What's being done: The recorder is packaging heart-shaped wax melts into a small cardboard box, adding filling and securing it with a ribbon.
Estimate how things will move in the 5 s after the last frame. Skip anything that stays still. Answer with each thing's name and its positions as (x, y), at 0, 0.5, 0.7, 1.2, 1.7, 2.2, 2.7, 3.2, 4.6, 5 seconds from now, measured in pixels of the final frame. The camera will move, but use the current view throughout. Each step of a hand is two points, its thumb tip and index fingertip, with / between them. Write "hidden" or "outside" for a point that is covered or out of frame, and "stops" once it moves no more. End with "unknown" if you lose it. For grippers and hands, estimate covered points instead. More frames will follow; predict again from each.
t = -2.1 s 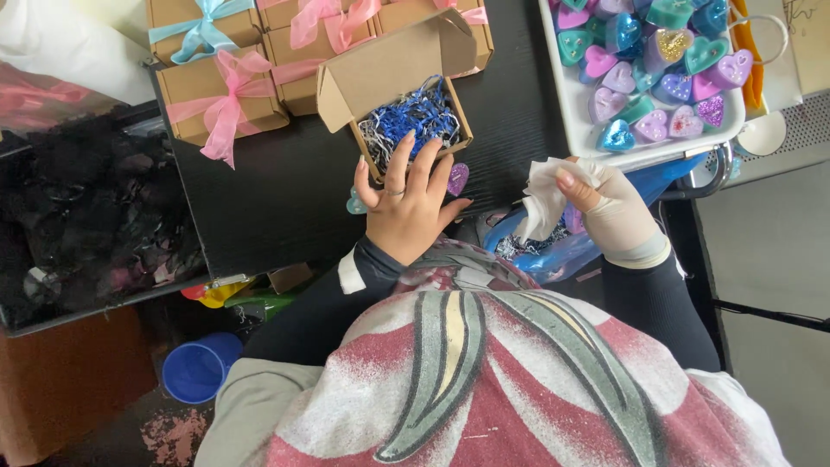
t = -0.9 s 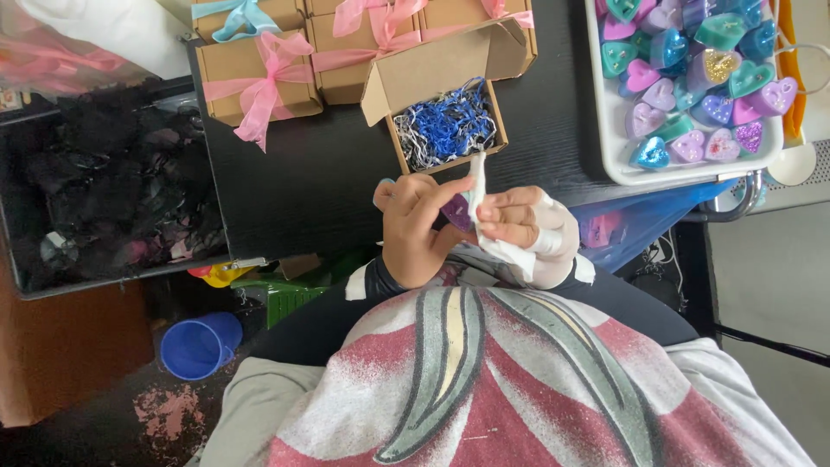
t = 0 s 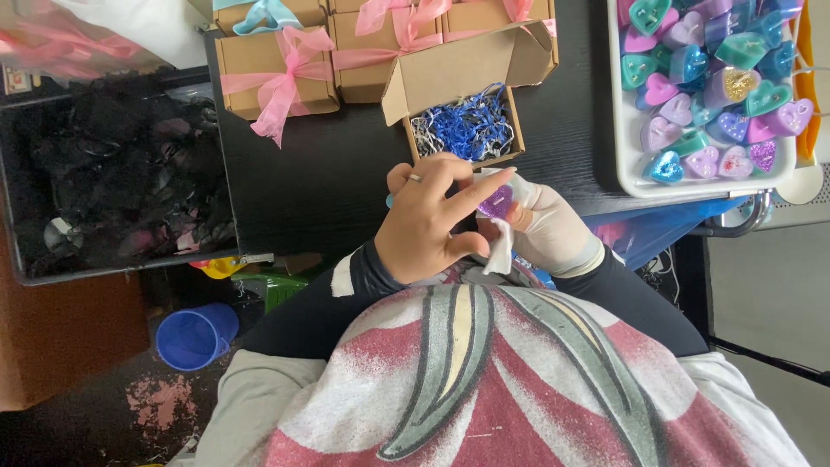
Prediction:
purple glitter heart wax melt: (494, 201) (480, 207) (470, 203) (470, 189) stops
white tissue: (501, 233) (557, 190) (576, 151) (563, 121) stops
black organza drawstring bag: hidden hidden hidden hidden hidden hidden (140, 193) (368, 212) (457, 237) (437, 231)
left hand: (498, 253)/(503, 176) (483, 228)/(481, 185) (479, 218)/(471, 183) (367, 193)/(350, 169) (211, 190)/(185, 170) (84, 173)/(79, 155) (139, 191)/(120, 198) (374, 194)/(344, 143) (470, 268)/(477, 214) (435, 247)/(440, 212)
right hand: (511, 206)/(483, 187) (579, 175)/(555, 182) (555, 170)/(594, 142) (552, 174)/(554, 160) (552, 166)/(551, 163) (547, 167)/(547, 167) (536, 166)/(537, 166) (488, 214)/(495, 211) (464, 272)/(480, 251) (480, 218)/(489, 188)

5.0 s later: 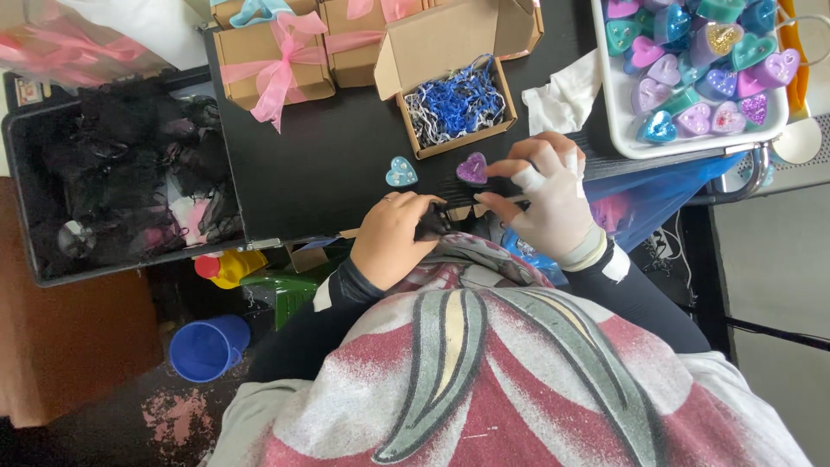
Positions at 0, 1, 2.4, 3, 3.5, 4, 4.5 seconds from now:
purple glitter heart wax melt: (472, 169) (529, 177) (483, 184) (484, 179) (506, 182) (512, 183) (499, 185)
black organza drawstring bag: (438, 222) (508, 197) (488, 187) (491, 178) (510, 175) (526, 171) (497, 178)
left hand: (437, 238)/(441, 202) (498, 215)/(512, 166) (479, 196)/(489, 143) (509, 194)/(496, 153) (480, 158)/(481, 148) (497, 175)/(502, 161) (450, 165)/(440, 160)
right hand: (481, 206)/(488, 175) (536, 194)/(519, 155) (475, 216)/(502, 181) (513, 172)/(521, 169) (538, 162)/(542, 153) (540, 163)/(560, 112) (534, 164)/(541, 148)

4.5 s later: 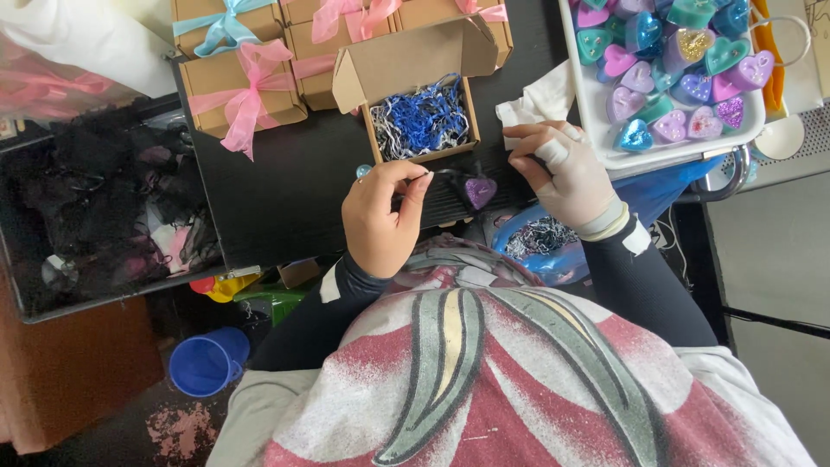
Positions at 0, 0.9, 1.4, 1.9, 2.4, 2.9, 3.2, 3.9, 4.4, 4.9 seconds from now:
purple glitter heart wax melt: (480, 192) hidden hidden (515, 228) (500, 207) (488, 190) (478, 182) (409, 126) (417, 120) (415, 124)
black organza drawstring bag: (475, 185) (492, 192) (541, 185) (519, 210) (502, 206) (489, 187) (479, 178) (416, 119) (428, 116) (440, 122)
open cardboard box with blue shredded filling: (420, 121) (420, 121) (420, 121) (420, 121) (420, 121) (420, 121) (420, 121) (420, 121) (420, 121) (376, 131)
left hand: (427, 176)/(416, 171) (485, 183)/(488, 172) (486, 192)/(450, 125) (499, 236)/(476, 140) (483, 208)/(464, 146) (472, 194)/(464, 155) (474, 196)/(460, 156) (424, 145)/(410, 98) (420, 148)/(413, 116) (425, 136)/(417, 129)
right hand: (512, 169)/(517, 154) (495, 189)/(493, 169) (524, 195)/(525, 183) (520, 175)/(522, 138) (525, 200)/(498, 184) (502, 197)/(495, 171) (495, 200)/(479, 178) (437, 123)/(438, 105) (431, 141)/(449, 108) (444, 158)/(473, 111)

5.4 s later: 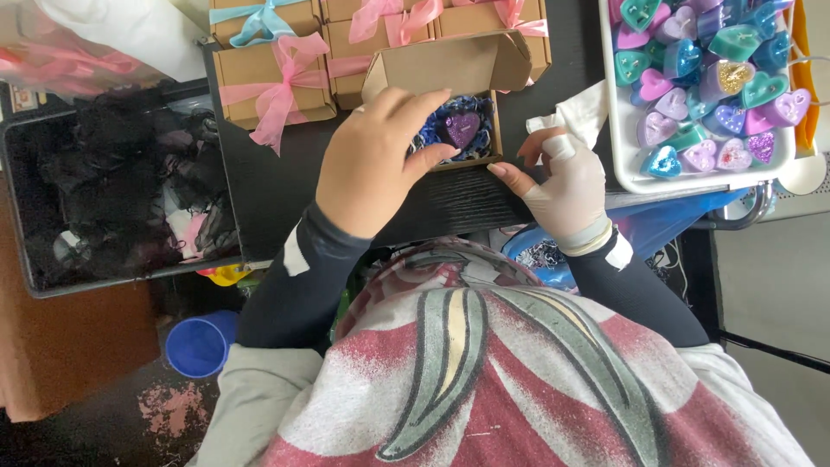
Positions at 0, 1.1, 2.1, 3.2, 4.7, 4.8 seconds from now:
light blue heart wax melt: (398, 187) (398, 187) (398, 187) (398, 187) (458, 204) (474, 212)
black organza drawstring bag: hidden (456, 196) (456, 274) (445, 279) (404, 219) (419, 222)
left hand: (453, 151)/(445, 93) (434, 218)/(403, 160) (438, 274)/(422, 256) (448, 262)/(443, 250) (422, 243)/(411, 170) (432, 243)/(430, 175)
right hand: (491, 171)/(529, 154) (471, 209)/(475, 176) (477, 274)/(492, 262) (461, 297)/(496, 279) (478, 223)/(444, 184) (477, 234)/(462, 192)

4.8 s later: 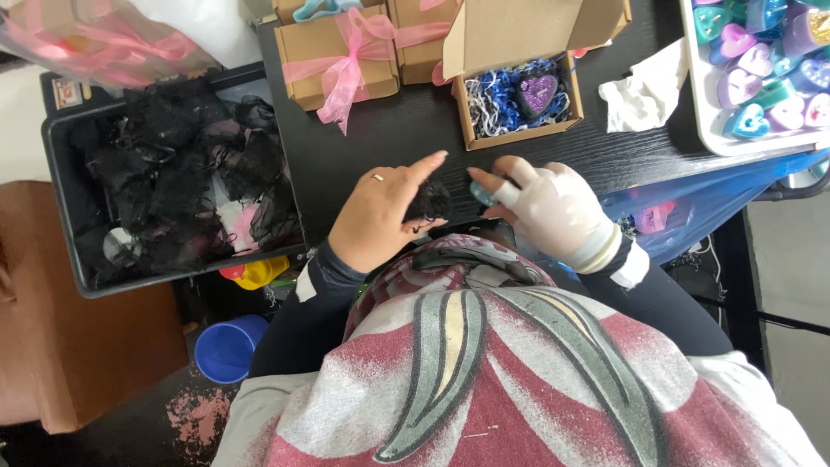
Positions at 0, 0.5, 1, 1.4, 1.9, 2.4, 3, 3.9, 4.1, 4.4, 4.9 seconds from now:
light blue heart wax melt: (485, 189) (551, 174) (532, 191) (513, 190) (512, 199) (511, 207) (506, 199) (460, 191) (452, 192) (456, 189) (490, 214)
black organza drawstring bag: (429, 202) (507, 185) (513, 194) (502, 192) (508, 191) (512, 194) (504, 190) (463, 180) (453, 185) (458, 185) (487, 196)
left hand: (444, 224)/(440, 153) (501, 209)/(518, 147) (487, 209)/(525, 146) (489, 205)/(524, 135) (516, 217)/(527, 135) (514, 188)/(504, 172) (498, 169)/(499, 137) (448, 153)/(443, 143) (434, 150)/(431, 142) (442, 174)/(435, 122) (483, 231)/(464, 146)
right hand: (490, 214)/(474, 171) (526, 209)/(537, 147) (512, 227)/(522, 172) (495, 227)/(506, 166) (523, 203)/(524, 173) (535, 194)/(533, 159) (539, 189)/(536, 172) (474, 188)/(485, 147) (469, 179)/(482, 167) (482, 183)/(495, 169) (507, 182)/(522, 161)

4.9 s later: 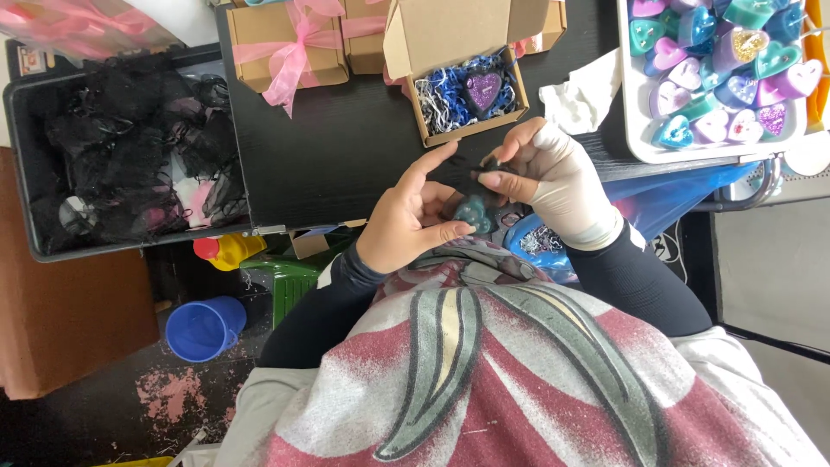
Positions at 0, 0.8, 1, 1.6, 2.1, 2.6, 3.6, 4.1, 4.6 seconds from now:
light blue heart wax melt: (473, 214) (466, 176) (494, 146) (458, 97) (452, 107) hidden hidden hidden hidden
black organza drawstring bag: (471, 195) (472, 177) (499, 149) (461, 97) (454, 105) (451, 108) (450, 118) stops
left hand: (466, 231)/(449, 143) (467, 198)/(452, 145) (463, 178)/(444, 127) (455, 130)/(447, 66) (463, 124)/(450, 71) (450, 136)/(447, 90) (437, 117)/(446, 104) (436, 114)/(443, 109) (435, 119)/(456, 77)
right hand: (491, 182)/(507, 161) (473, 194)/(474, 167) (511, 148)/(514, 136) (466, 86)/(485, 70) (460, 96)/(475, 81) (470, 143)/(472, 128) (493, 145)/(503, 133) (496, 133)/(507, 118) (486, 174)/(502, 131)

